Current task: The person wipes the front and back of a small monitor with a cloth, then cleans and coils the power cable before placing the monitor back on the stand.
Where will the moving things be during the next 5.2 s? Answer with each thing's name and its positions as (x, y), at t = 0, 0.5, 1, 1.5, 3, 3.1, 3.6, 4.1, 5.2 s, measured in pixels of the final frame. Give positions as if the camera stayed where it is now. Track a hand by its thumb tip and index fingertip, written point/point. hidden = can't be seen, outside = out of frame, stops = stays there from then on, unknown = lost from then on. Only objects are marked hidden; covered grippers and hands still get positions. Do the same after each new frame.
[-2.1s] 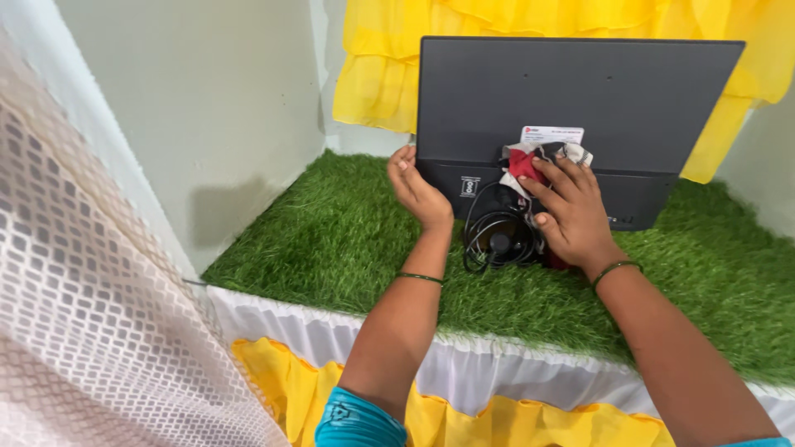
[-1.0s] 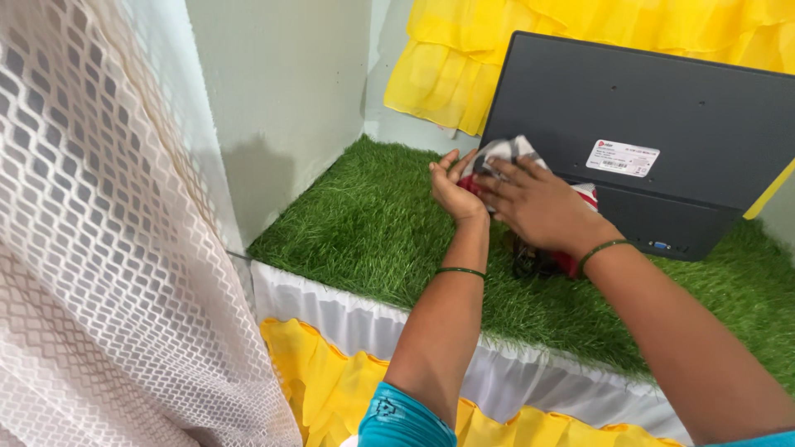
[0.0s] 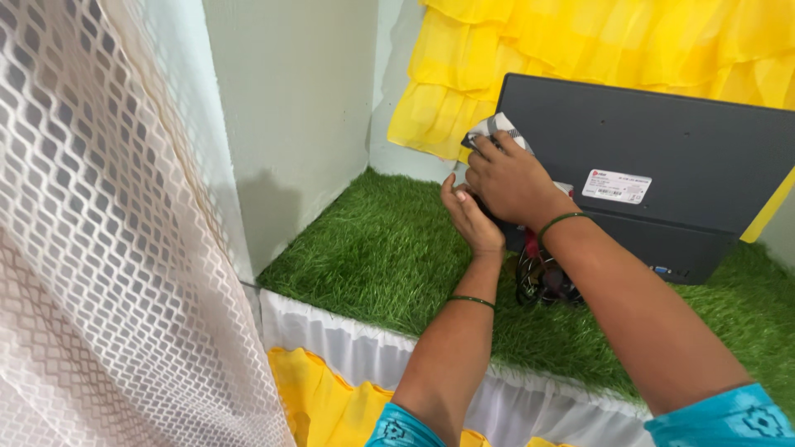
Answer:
red, white and black patterned cloth: (499, 139) (510, 117) (511, 99) (597, 130) (698, 255) (697, 255) (699, 251) (609, 222) (532, 200)
left hand: (459, 192)/(455, 175) (466, 191)/(459, 175) (523, 203)/(495, 163) (521, 199)/(495, 167) (520, 198)/(505, 174) (519, 197)/(507, 183) (518, 204)/(512, 202) (533, 208)/(535, 211) (494, 200)/(500, 186)
right hand: (474, 187)/(483, 177) (483, 166)/(487, 148) (498, 125)/(498, 82) (591, 123)/(612, 90) (746, 236)/(777, 229) (743, 237)/(774, 232) (728, 248)/(749, 236) (596, 265)/(591, 239) (528, 234)/(520, 207)

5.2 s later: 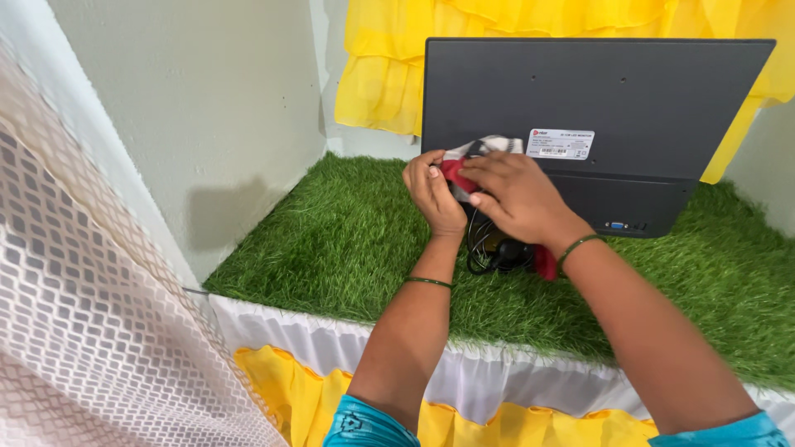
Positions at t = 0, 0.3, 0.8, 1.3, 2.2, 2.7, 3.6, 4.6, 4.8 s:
red, white and black patterned cloth: (475, 164) (497, 165) (530, 143) (578, 78) (462, 71) (456, 131) (510, 206) (538, 206) (554, 242)
left hand: (437, 168)/(444, 154) (464, 171)/(466, 161) (509, 184)/(506, 176) (505, 185)/(508, 180) (498, 184)/(492, 190) (488, 185)/(491, 177) (397, 180)/(426, 170) (503, 186)/(500, 190) (504, 187)/(500, 191)
right hand: (473, 199)/(465, 173) (494, 214)/(484, 173) (514, 206)/(514, 158) (549, 130)/(555, 80) (451, 130)/(445, 89) (469, 164)/(451, 148) (457, 244)/(463, 238) (545, 196)/(548, 199) (548, 220)/(553, 226)

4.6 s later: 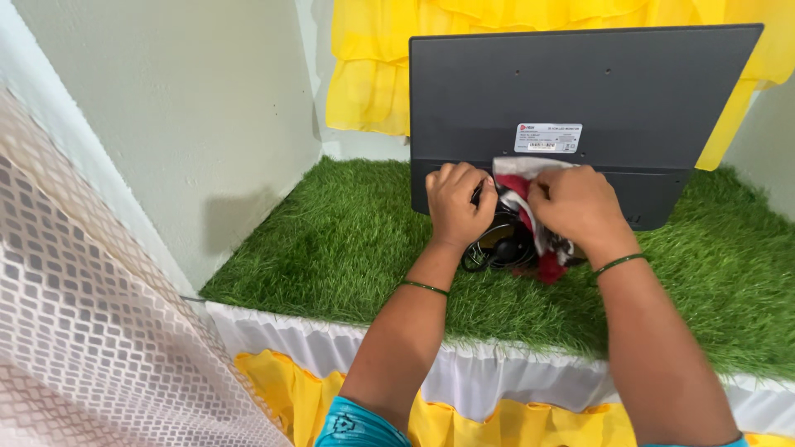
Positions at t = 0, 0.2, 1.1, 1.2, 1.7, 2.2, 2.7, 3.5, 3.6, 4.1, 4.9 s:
red, white and black patterned cloth: (527, 199) (545, 234) (556, 194) (562, 193) (641, 182) (575, 170) (542, 178) (506, 196) (506, 194) (556, 214) (588, 206)
left hand: (489, 181)/(487, 184) (491, 182)/(487, 186) (504, 188)/(498, 171) (503, 188)/(498, 171) (499, 188)/(495, 172) (482, 184)/(492, 175) (474, 183)/(483, 177) (467, 177)/(476, 170) (471, 178)/(479, 171) (495, 196)/(481, 197) (487, 256)/(495, 259)
right hand: (533, 188)/(538, 191) (538, 213)/(544, 218) (561, 180)/(570, 185) (567, 176)/(576, 181) (669, 175)/(685, 171) (568, 190)/(599, 164) (553, 197)/(545, 193) (498, 215)/(504, 203) (501, 205)/(511, 203) (588, 171)/(572, 196) (637, 170)/(612, 184)

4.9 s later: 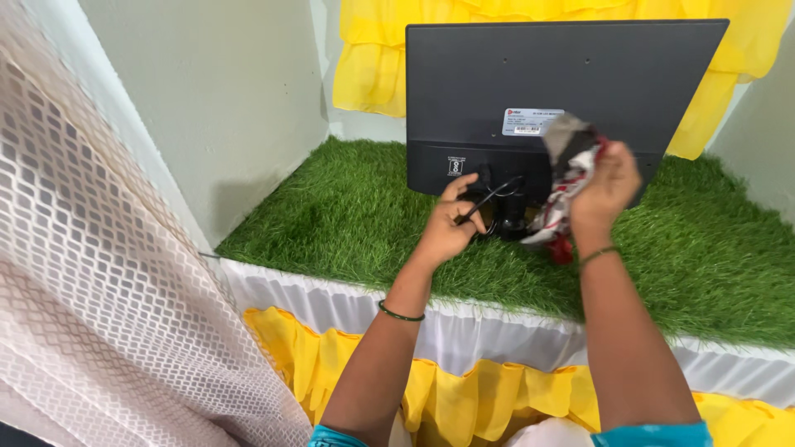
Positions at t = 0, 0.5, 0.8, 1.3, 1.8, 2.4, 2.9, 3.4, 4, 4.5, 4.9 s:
red, white and black patterned cloth: (568, 180) (592, 287) (543, 271) (561, 269) stops
black power cable: (487, 211) (467, 232) (461, 253) (452, 282) (468, 339) (510, 329) (499, 361) (498, 393) (494, 379) (491, 340) (480, 314)
left hand: (475, 225)/(482, 227) (467, 230)/(473, 212) (458, 256)/(462, 239) (441, 294)/(440, 280) (449, 331)/(453, 314) (481, 345)/(479, 304) (470, 340)/(465, 330) (501, 399)/(495, 387) (475, 443)/(456, 438) (497, 217)/(508, 232) (516, 228)/(513, 232)
right hand: (613, 149)/(592, 163) (651, 264)/(633, 270) (532, 244)/(548, 243) (476, 310)/(493, 272) (560, 312)/(559, 283) (557, 317)/(549, 304) (584, 371)/(510, 335) (559, 381)/(476, 360) (547, 384)/(490, 368) (462, 415)/(465, 405) (454, 425)/(452, 410)

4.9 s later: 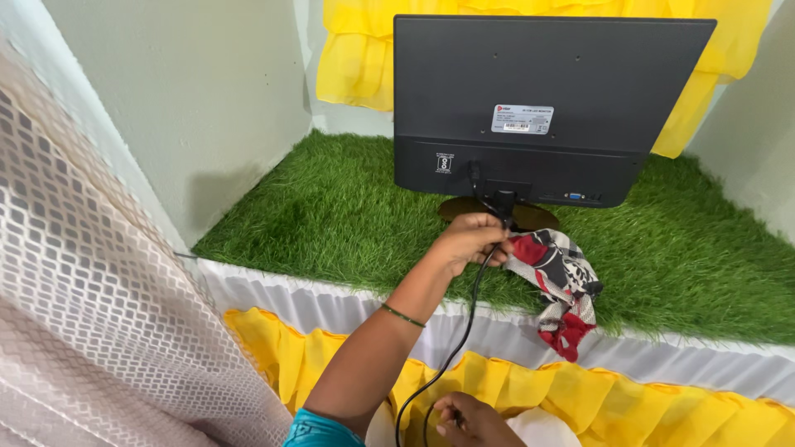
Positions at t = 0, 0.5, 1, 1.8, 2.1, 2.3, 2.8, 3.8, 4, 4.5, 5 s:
red, white and black patterned cloth: (556, 278) (521, 251) (527, 222) (482, 192) (457, 199) (465, 205) (466, 224) (482, 250) (483, 249) (486, 263) (480, 266)
black power cable: (470, 325) (452, 318) (448, 317) (456, 306) (457, 306) (456, 305) (456, 305) (465, 314) (468, 313) (481, 322) (472, 323)
left hand: (505, 229)/(501, 232) (463, 222)/(465, 230) (481, 234)/(475, 239) (439, 173)/(442, 167) (443, 175)/(448, 169) (455, 170)/(457, 169) (460, 180)/(470, 169) (473, 185)/(470, 197) (481, 201)/(476, 209) (481, 200)/(475, 214) (482, 209)/(479, 221)
right hand: (442, 427)/(440, 412) (530, 283)/(541, 258) (535, 197)/(545, 169) (499, 170)/(497, 149) (472, 207)/(448, 182) (495, 214)/(468, 199) (468, 200)/(480, 195) (480, 230)/(486, 227) (481, 222)/(485, 223) (489, 248)/(495, 249) (486, 251)/(493, 256)

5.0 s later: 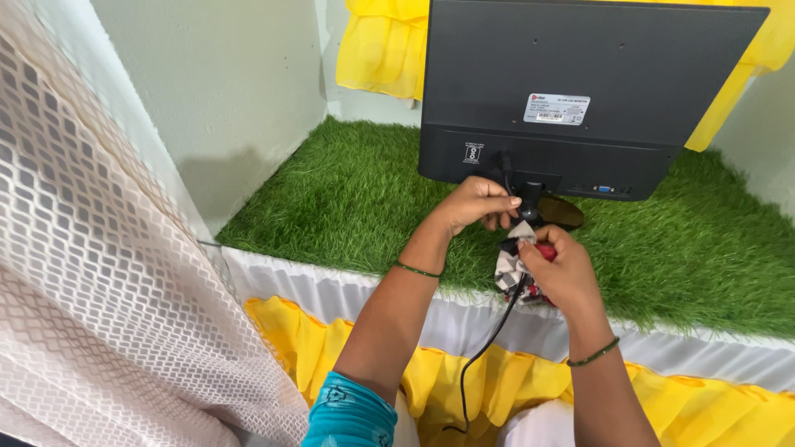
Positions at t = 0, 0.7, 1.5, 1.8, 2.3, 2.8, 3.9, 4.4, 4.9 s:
red, white and black patterned cloth: (522, 261) (524, 270) (518, 279) (521, 296) (517, 317) (536, 316) (536, 362) (534, 372) (531, 378)
black power cable: (504, 318) (496, 332) (502, 332) (512, 345) (514, 360) (536, 368) (546, 294) (548, 298) (533, 296)
left hand: (517, 201)/(512, 213) (532, 226)/(534, 237) (527, 231)/(539, 232) (532, 237)/(545, 239) (538, 248)/(536, 258) (557, 263)/(568, 271) (550, 307)/(563, 314) (549, 321)/(561, 324) (534, 314)/(546, 313)
right hand: (521, 245)/(528, 250) (528, 253)/(529, 252) (528, 260)/(525, 255) (533, 275)/(529, 266) (525, 297)/(524, 284) (550, 296)/(548, 283) (545, 348)/(548, 312) (543, 357)/(543, 330) (538, 362)/(535, 340)

